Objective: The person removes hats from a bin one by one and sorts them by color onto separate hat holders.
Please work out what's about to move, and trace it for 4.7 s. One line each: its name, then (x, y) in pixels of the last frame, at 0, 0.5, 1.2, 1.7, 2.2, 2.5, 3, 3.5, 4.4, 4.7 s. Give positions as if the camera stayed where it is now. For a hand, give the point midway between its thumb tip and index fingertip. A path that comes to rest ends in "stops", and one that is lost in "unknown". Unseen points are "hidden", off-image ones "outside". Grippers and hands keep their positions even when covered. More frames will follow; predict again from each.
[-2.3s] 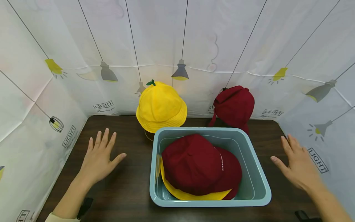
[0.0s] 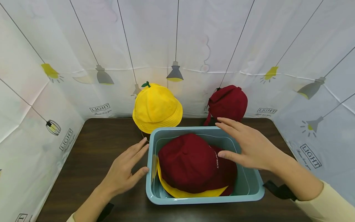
dark red baseball cap: (194, 164) (194, 164) (194, 164) (194, 164) (193, 167) (193, 167) (193, 167) (193, 166) (199, 156) (201, 151)
right hand: (221, 138) (208, 140) (195, 149) (192, 155) (193, 156) (194, 156) (196, 155) (200, 153) (211, 140) (216, 134)

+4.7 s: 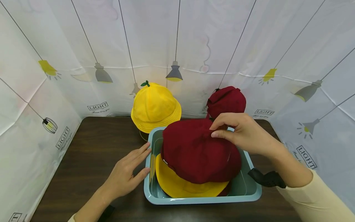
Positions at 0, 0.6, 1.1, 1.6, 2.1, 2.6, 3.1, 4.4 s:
dark red baseball cap: (200, 151) (210, 138) (221, 122) (234, 104) (239, 97) (238, 98) (236, 102) (230, 108)
right hand: (216, 135) (229, 120) (247, 98) (264, 79) (265, 72) (259, 77) (254, 82) (245, 90)

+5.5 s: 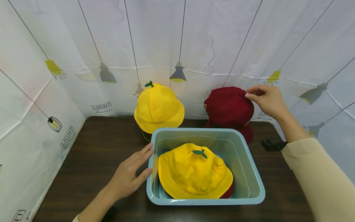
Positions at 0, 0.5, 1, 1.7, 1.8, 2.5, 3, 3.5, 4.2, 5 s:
right hand: (249, 94) (252, 92) (248, 95) (239, 108) (236, 112) (223, 127) (213, 138) (206, 147) (204, 153) (207, 151)

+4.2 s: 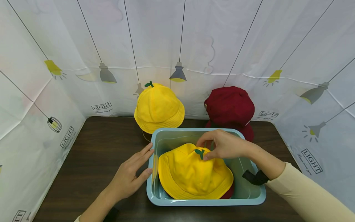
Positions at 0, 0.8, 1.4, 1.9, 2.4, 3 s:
yellow bucket hat with green sprout: (195, 171) (196, 171) (198, 167) (201, 159) (203, 150) (200, 130)
right hand: (204, 154) (207, 151) (210, 144) (214, 132) (216, 120) (211, 101)

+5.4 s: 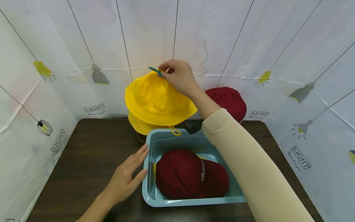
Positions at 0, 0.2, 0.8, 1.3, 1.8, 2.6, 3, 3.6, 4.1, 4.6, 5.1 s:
yellow bucket hat with green sprout: (160, 99) (158, 101) (153, 104) stops
right hand: (164, 73) (162, 76) (161, 81) (159, 86) (161, 83) (171, 78) (179, 83) (187, 102) (187, 118) (186, 132) (184, 143)

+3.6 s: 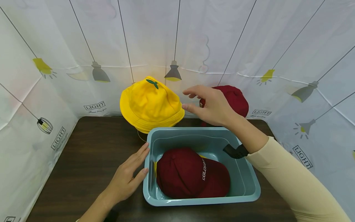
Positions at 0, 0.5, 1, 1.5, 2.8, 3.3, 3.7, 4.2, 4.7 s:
right hand: (189, 101) (189, 117) (188, 131) (185, 143) (182, 157) (182, 161) (184, 161) (186, 159) (190, 158)

